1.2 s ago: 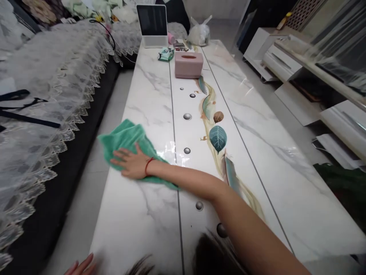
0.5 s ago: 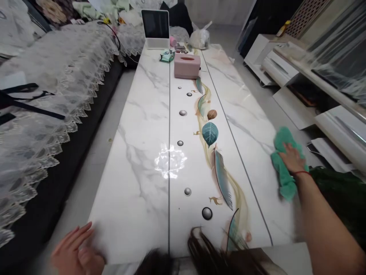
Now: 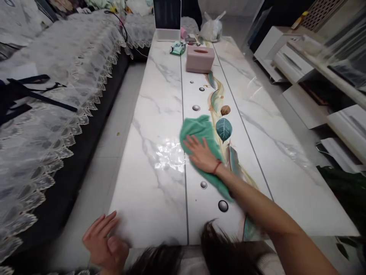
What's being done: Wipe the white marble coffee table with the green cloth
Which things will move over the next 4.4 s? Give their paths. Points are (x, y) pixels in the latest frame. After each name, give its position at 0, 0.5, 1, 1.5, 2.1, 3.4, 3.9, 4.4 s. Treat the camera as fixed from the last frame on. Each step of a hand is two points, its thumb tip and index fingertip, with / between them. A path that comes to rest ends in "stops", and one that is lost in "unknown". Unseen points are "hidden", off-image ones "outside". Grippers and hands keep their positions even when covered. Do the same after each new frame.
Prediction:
green cloth: (201, 145) (153, 170) (311, 195) (148, 174) (212, 172) (155, 208) (292, 204) (340, 214)
left hand: (112, 233)/(118, 222) (111, 233)/(112, 220) (113, 228)/(114, 217) (109, 251)/(111, 231) (111, 247)/(103, 223) unknown
right hand: (191, 156)/(183, 144) (167, 188)/(149, 180) (310, 175)/(313, 167) (141, 216)/(130, 196) (213, 195)/(198, 174) (164, 232)/(146, 226) (310, 222)/(294, 219) (310, 197)/(307, 187)

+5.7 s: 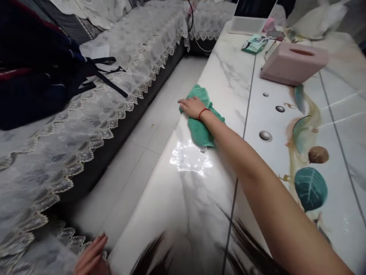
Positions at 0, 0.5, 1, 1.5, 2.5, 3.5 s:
green cloth: (200, 116) (156, 244) (185, 138) (149, 258) (198, 185) (248, 124)
right hand: (179, 105)/(178, 104) outside (178, 128)/(174, 125) outside/(119, 268) (201, 207)/(181, 189) (246, 136)/(236, 121)

